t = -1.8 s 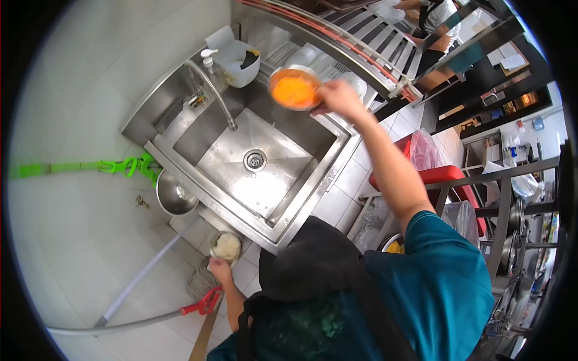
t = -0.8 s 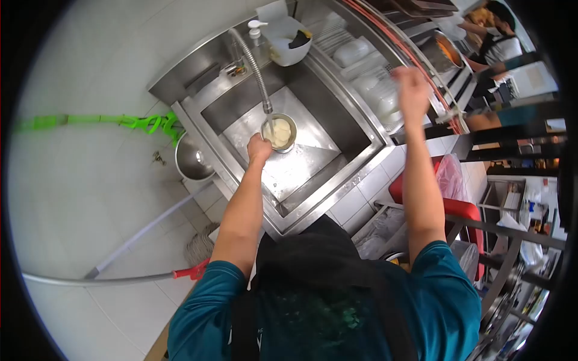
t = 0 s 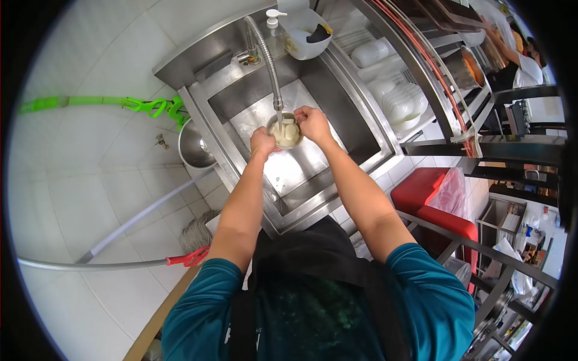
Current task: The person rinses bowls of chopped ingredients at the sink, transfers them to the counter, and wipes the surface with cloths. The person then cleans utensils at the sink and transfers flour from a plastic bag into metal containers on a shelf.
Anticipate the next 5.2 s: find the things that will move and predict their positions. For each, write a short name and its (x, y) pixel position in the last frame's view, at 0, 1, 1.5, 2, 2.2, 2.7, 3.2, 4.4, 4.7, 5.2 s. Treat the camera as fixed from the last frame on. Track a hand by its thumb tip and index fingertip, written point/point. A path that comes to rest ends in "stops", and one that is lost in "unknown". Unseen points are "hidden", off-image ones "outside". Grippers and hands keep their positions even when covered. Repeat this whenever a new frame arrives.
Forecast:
steel cup of white slices: (285, 132) (282, 136) (280, 131) (283, 134) (306, 129) (323, 108) (318, 132) (278, 134) (277, 133) (280, 129)
left hand: (272, 135)/(274, 129) (272, 145)/(274, 140) (264, 137)/(266, 136) (275, 137)/(276, 137) (307, 127)/(299, 126) (351, 126)/(347, 123) (307, 127)/(300, 131) (269, 143)/(270, 144) (267, 140)/(268, 145) (242, 77)/(239, 88)
right hand: (302, 115)/(297, 111) (314, 118)/(308, 114) (314, 117)/(309, 113) (288, 128)/(292, 120) (300, 124)/(303, 120) (340, 115)/(334, 106) (308, 124)/(314, 119) (326, 119)/(324, 120) (304, 106)/(308, 113) (295, 129)/(297, 131)

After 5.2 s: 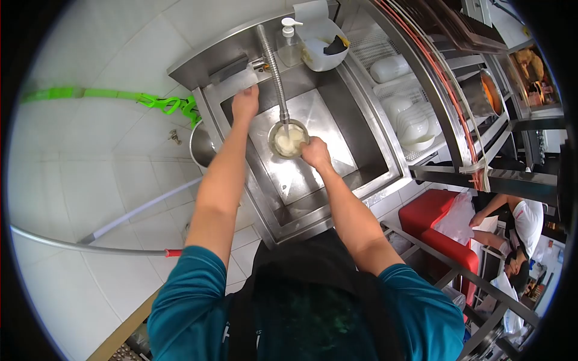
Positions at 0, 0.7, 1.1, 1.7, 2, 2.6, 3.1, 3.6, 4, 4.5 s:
steel cup of carrot slices: (481, 94) (481, 94) (481, 94) (481, 96) (496, 96) (350, 258) (299, 348) outside outside outside
steel cup of white slices: (289, 139) (292, 142) (302, 150) (304, 162) (298, 172) (284, 207) (292, 288) outside outside outside
left hand: (256, 84)/(253, 94) (256, 58)/(258, 60) (295, 140)/(293, 140) (295, 161)/(302, 160) (284, 173)/(292, 170) (264, 224)/(275, 220) (298, 310)/(296, 305) outside outside outside
right hand: (304, 141)/(306, 143) (308, 142)/(309, 146) (324, 152)/(325, 154) (496, 103)/(493, 110) (511, 109)/(503, 116) (368, 273)/(358, 273) (296, 356)/(290, 357) outside outside outside

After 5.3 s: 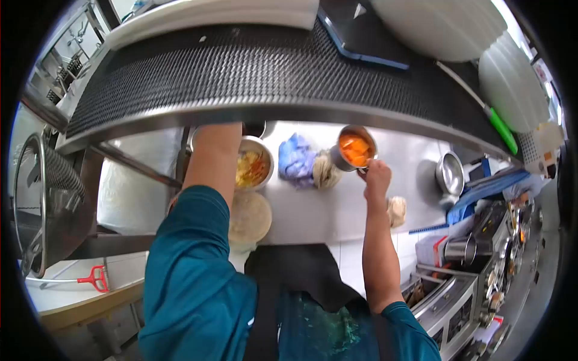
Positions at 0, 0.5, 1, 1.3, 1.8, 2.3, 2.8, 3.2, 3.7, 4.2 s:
steel cup of carrot slices: (354, 149) (327, 129) (293, 115) (274, 109) (247, 100) stops
blue cloth: (295, 160) (295, 160) (295, 160) (295, 160) (295, 160) (295, 160) (312, 129) (389, 120) (326, 163) (321, 194)
grey-brown cloth: (325, 170) (325, 170) (325, 170) (330, 176) (337, 184) (365, 188) (351, 129) (398, 143) (348, 189) (346, 214)
cream cloth: (396, 211) (396, 211) (396, 211) (396, 211) (396, 211) (423, 189) (425, 177) (426, 178) (379, 179) (361, 207)
left hand: (242, 83)/(241, 89) (242, 72)/(241, 75) (184, 171)/(191, 166) (213, 200)/(220, 190) (341, 186)/(336, 164) (376, 174)/(373, 166) (358, 137)/(348, 119) (397, 142)/(400, 134) (357, 181)/(356, 164) unknown
right hand: (371, 159)/(367, 163) (345, 124)/(341, 127) (272, 86)/(272, 89) (272, 98)/(274, 98) (362, 206)/(362, 202) (423, 189)/(425, 188) (414, 183)/(418, 170) (417, 187)/(419, 174) (367, 189)/(368, 176) (325, 232)/(322, 228)

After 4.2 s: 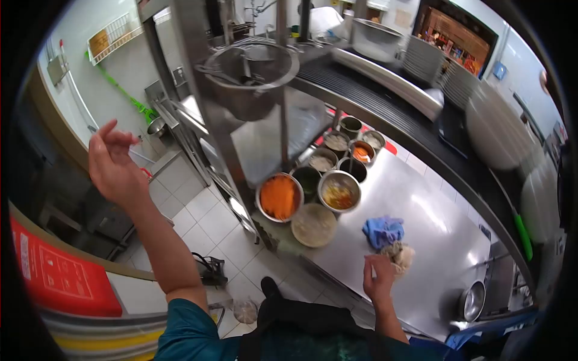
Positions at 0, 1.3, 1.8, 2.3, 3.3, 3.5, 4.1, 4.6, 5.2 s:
small white plastic bag: hidden (228, 43) (249, 49) (264, 32) (99, 6) outside outside hidden hidden
steel cup with utensil: hidden hidden hidden hidden (261, 55) (260, 52) (285, 64) (294, 55) (221, 44)
left hand: (98, 137)/(115, 119) (210, 3)/(214, 9) (266, 59)/(283, 59) (276, 16)/(293, 19) (256, 56)/(266, 57) (259, 45)/(271, 47) (286, 56)/(302, 53) (297, 43)/(308, 43) (219, 41)/(221, 43)
right hand: (368, 261)/(368, 256) (132, 131)/(161, 119) (225, 37)/(237, 33) (252, 37)/(277, 18) (92, 26)/(84, 18) outside outside (123, 39)/(125, 35) (195, 64)/(205, 69)

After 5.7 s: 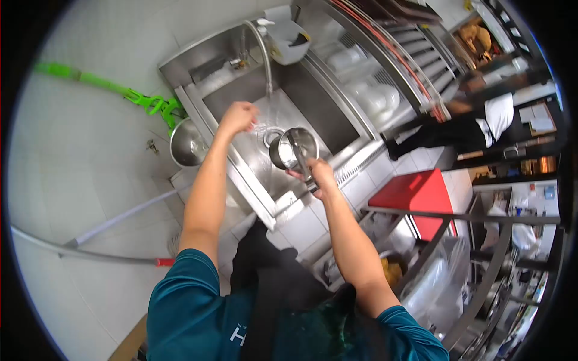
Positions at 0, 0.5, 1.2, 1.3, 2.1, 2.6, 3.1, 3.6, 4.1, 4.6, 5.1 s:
steel cup with utensil: (294, 150) (269, 119) (263, 122) (263, 121) (263, 121) (265, 119) (267, 122) (268, 123) (269, 122) (269, 118) (271, 117)
left hand: (257, 107)/(255, 111) (235, 57)/(238, 64) (231, 56)/(232, 67) (231, 56)/(233, 66) (232, 55)/(238, 60) (234, 55)/(235, 62) (235, 55)/(236, 62) (235, 56)/(236, 61) (235, 57)/(237, 61) (235, 56)/(238, 61) (231, 58)/(231, 62)
right hand: (307, 160)/(303, 158) (282, 126)/(282, 121) (272, 127)/(273, 124) (272, 126)/(275, 124) (275, 123)/(276, 122) (277, 124)/(276, 118) (277, 124)/(276, 123) (278, 125)/(277, 124) (281, 126)/(277, 123) (283, 124)/(278, 121) (279, 122)/(278, 122)

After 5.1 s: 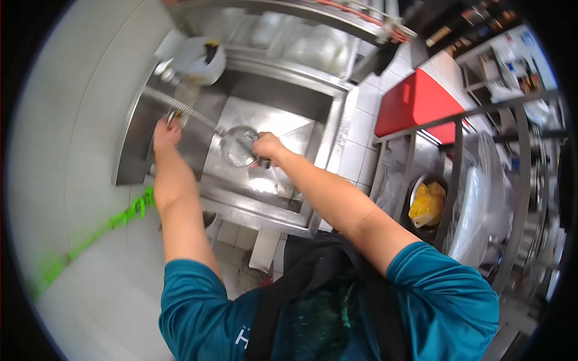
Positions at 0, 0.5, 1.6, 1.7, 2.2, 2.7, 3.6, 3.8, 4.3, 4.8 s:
steel cup with utensil: (240, 146) (319, 173) (452, 289) (456, 288) (487, 261) (498, 253) hidden hidden hidden hidden
left hand: (164, 114)/(167, 118) (174, 116)/(181, 119) (330, 242)/(326, 240) (331, 239)/(327, 238) (388, 250)/(384, 249) (397, 253)/(394, 250) (436, 204)/(428, 203) (475, 214)/(467, 211) (482, 222)/(489, 216) (468, 218)/(469, 224)
right hand: (250, 145)/(249, 146) (341, 181)/(332, 167) (451, 294)/(451, 291) (456, 292)/(456, 289) (488, 265)/(488, 263) (500, 261)/(496, 256) (399, 263)/(394, 261) (409, 276)/(405, 271) (471, 255)/(470, 249) (479, 231)/(480, 234)

